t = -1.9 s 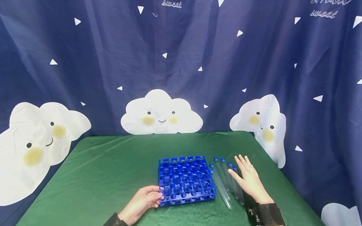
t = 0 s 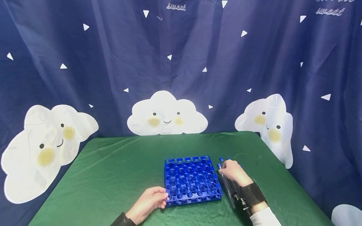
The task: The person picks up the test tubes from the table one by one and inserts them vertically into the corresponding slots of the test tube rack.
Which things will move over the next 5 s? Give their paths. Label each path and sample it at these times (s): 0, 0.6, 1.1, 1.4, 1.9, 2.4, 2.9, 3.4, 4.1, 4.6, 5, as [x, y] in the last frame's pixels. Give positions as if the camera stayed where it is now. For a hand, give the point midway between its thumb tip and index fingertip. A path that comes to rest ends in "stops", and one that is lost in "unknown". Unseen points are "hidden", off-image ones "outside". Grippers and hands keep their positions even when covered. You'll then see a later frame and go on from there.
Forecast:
clear test tube with blue cap: [226, 185] [225, 165] [205, 151] [187, 151] [171, 159] [168, 165] [167, 169] stops
right hand: [224, 173] [225, 153] [206, 141] [188, 143] [171, 152] [167, 157] [166, 161] [166, 162] [184, 149] [214, 152] [219, 166]

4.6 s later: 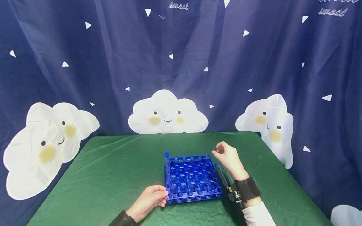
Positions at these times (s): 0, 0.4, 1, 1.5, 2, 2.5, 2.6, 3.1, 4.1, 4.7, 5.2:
clear test tube with blue cap: [225, 181] [225, 181] [224, 181] [225, 177] [227, 172] [225, 162] [223, 160] [203, 152] [178, 164] [178, 168] [178, 168]
right hand: [215, 151] [219, 166] [221, 171] [223, 169] [225, 160] [224, 150] [223, 149] [204, 145] [179, 158] [178, 162] [178, 161]

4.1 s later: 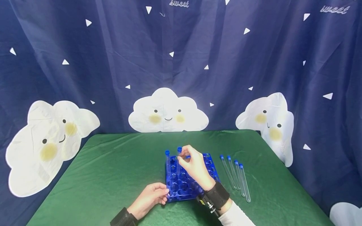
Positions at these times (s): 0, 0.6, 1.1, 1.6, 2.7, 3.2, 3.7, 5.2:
clear test tube with blue cap: [228, 173] [228, 173] [228, 173] [228, 173] [228, 173] [228, 173] [227, 172] [211, 149]
right hand: [180, 156] [178, 160] [179, 160] [191, 152] [222, 158] [227, 165] [227, 165] [212, 142]

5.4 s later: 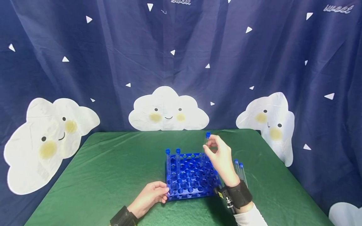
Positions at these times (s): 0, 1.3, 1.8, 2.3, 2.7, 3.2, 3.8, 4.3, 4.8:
clear test tube with blue cap: [205, 150] [188, 162] stops
right hand: [206, 143] [188, 158] [188, 158] [199, 149] [217, 143] [227, 153] [233, 163] stops

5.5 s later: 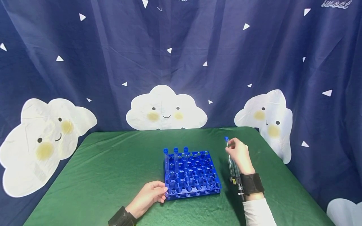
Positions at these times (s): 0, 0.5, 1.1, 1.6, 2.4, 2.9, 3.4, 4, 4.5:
clear test tube with blue cap: [230, 156] [218, 148] [200, 153] [196, 159] [195, 162] stops
right hand: [229, 147] [220, 140] [202, 147] [197, 154] [195, 157] [205, 152] [228, 150] [236, 162] [237, 164]

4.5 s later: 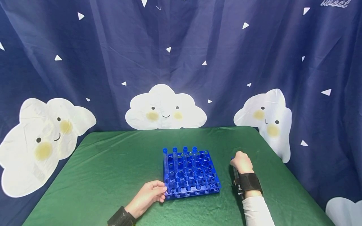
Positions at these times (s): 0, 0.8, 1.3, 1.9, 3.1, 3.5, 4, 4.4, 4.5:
clear test tube with blue cap: [237, 176] [237, 170] [235, 161] [221, 149] [204, 157] stops
right hand: [236, 164] [235, 158] [234, 147] [224, 140] [207, 149] stops

